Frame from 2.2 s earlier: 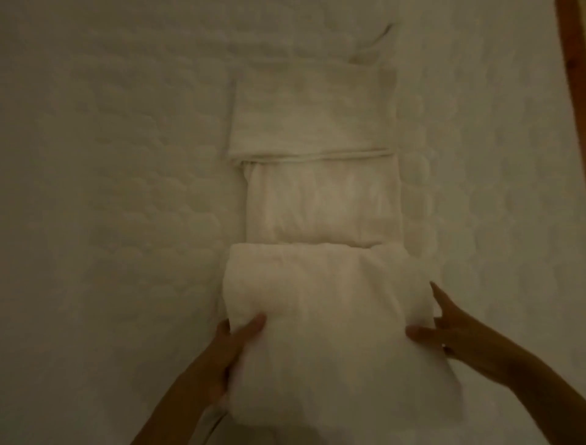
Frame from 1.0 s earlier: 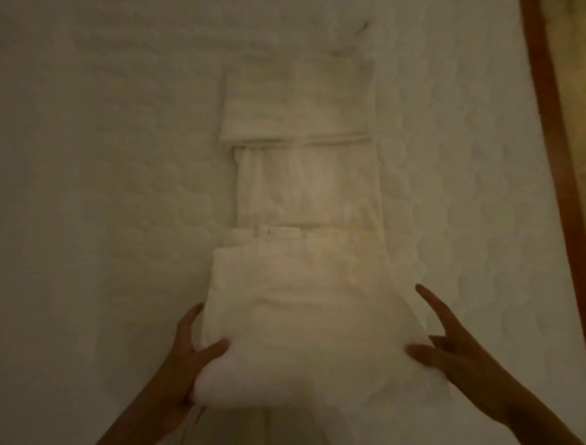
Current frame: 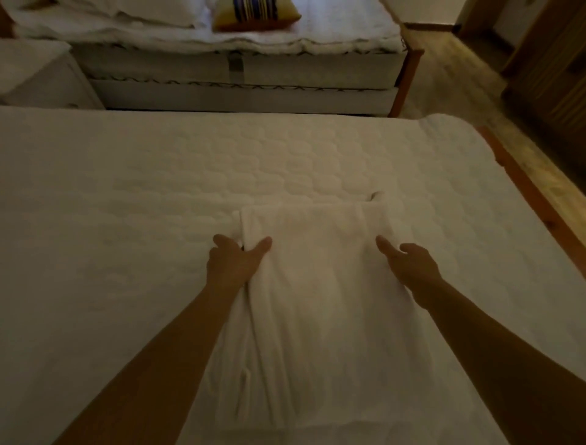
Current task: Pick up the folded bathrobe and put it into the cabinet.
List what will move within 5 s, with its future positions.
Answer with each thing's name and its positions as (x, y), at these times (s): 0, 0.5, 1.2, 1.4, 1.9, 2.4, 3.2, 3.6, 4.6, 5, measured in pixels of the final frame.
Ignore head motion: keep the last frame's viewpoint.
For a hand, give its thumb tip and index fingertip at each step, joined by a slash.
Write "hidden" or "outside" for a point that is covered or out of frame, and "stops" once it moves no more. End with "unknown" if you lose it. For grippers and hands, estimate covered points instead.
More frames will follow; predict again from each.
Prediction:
white bathrobe: (320, 307) (321, 296) (317, 299) (315, 301) (313, 300) (315, 299) (314, 300) (310, 301) (316, 306) (313, 315)
left hand: (270, 236)/(226, 242) (241, 202)/(240, 221) (273, 344)/(251, 347) (276, 353)/(269, 381) (261, 361)/(247, 387) (250, 314)/(246, 331) (211, 303)/(211, 306) (225, 274)/(231, 282) (284, 241)/(239, 212) (246, 277)/(226, 272)
right hand: (377, 233)/(395, 245) (391, 215)/(390, 234) (328, 311)/(345, 275) (337, 342)/(348, 305) (345, 348)/(353, 308) (347, 351)/(355, 311) (345, 354)/(352, 314) (346, 351)/(352, 313) (342, 241)/(387, 215) (377, 295)/(389, 298)

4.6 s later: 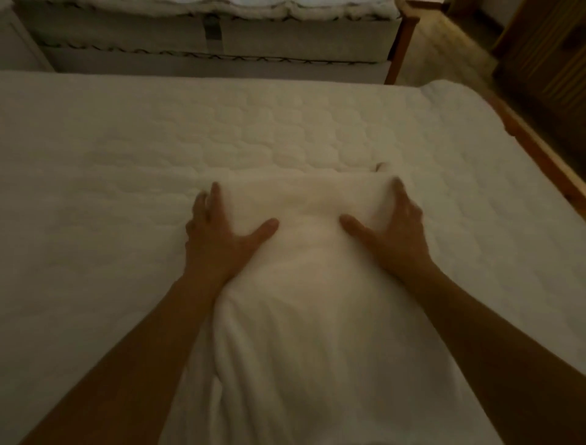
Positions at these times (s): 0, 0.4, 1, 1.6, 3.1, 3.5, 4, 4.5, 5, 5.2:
left hand: (274, 220)/(217, 186) (222, 263)/(197, 258) unknown
right hand: (346, 217)/(397, 186) (408, 282)/(415, 286) unknown

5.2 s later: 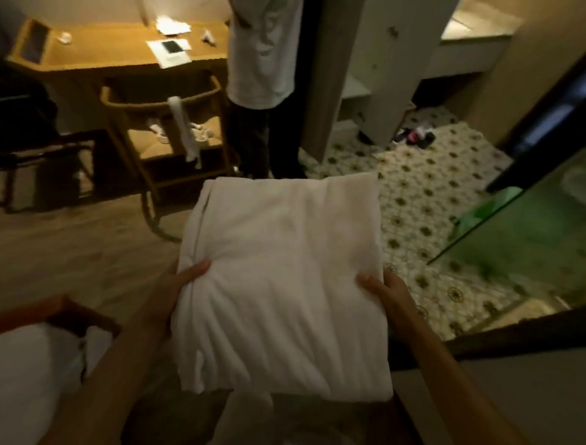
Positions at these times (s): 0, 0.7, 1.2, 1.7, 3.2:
white bathrobe: (284, 284) (392, 138) (406, 80) (402, 47) (333, 58)
left hand: (209, 263)/(208, 249) (365, 105)/(354, 117) (382, 62)/(373, 71) (382, 37)/(372, 53) (326, 48)/(315, 58)
right hand: (356, 275)/(353, 265) (434, 142)/(429, 150) (435, 79)/(435, 82) (422, 37)/(419, 43) (345, 55)/(343, 70)

